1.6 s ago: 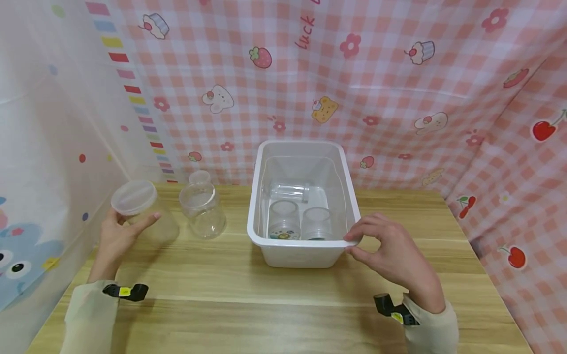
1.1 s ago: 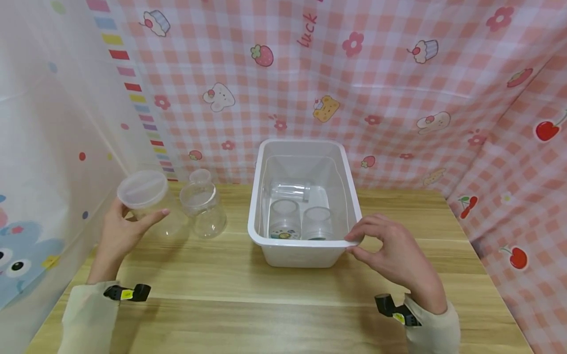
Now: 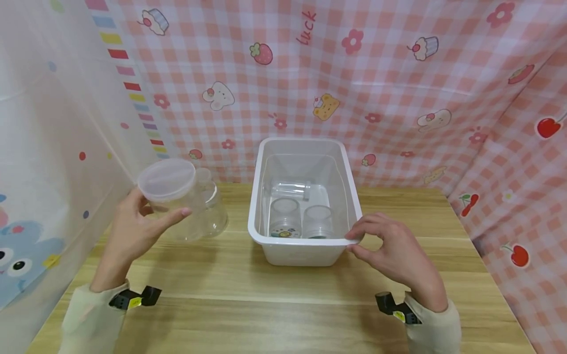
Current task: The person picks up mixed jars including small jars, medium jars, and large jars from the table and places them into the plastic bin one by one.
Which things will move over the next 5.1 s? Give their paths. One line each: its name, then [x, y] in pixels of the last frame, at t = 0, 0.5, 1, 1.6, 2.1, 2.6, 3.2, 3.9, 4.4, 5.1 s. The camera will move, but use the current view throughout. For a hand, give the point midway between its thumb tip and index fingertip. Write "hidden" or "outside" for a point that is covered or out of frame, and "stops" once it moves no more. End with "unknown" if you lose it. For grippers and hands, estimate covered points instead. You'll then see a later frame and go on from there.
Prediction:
large clear jar with frosted lid: [175, 199] [184, 187] [198, 177] [222, 173] [257, 175] [286, 172] [298, 165] [294, 193] stops
left hand: [184, 193] [193, 184] [208, 174] [232, 170] [264, 173] [290, 173] [300, 162] [294, 159] [276, 153] [226, 147]

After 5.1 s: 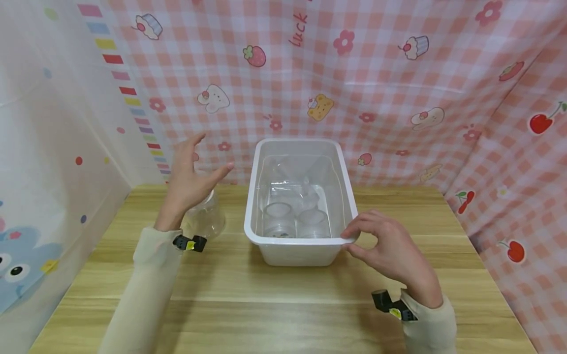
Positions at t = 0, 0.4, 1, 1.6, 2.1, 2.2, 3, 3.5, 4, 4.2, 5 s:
medium clear jar with clear lid: [204, 213] [204, 213] [204, 213] [204, 208] [204, 209] [203, 209] [210, 207] [225, 212] [223, 211] [216, 204] [205, 169]
left hand: [221, 149] [209, 164] [202, 186] [202, 201] [203, 203] [203, 204] [211, 202] [225, 208] [225, 206] [219, 200] [208, 167]

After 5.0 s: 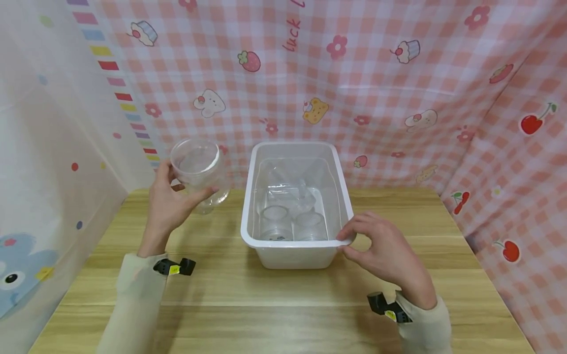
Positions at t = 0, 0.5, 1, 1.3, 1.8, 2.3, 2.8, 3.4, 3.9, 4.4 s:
medium clear jar with clear lid: [200, 173] [223, 161] [257, 162] [276, 170] [293, 202] stops
left hand: [204, 171] [225, 165] [257, 166] [269, 174] [260, 168] [244, 162] [221, 154] [189, 152] [180, 160] [191, 173]

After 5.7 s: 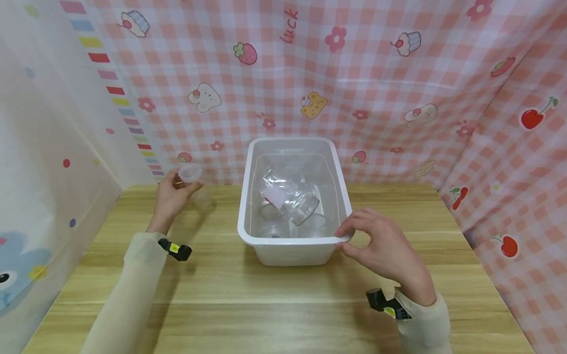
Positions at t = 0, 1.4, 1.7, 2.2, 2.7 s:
small narrow clear jar with frosted lid: [197, 185] [218, 173] [222, 173] [226, 172] [251, 187]
left hand: [198, 174] [222, 165] [225, 165] [232, 165] [253, 180]

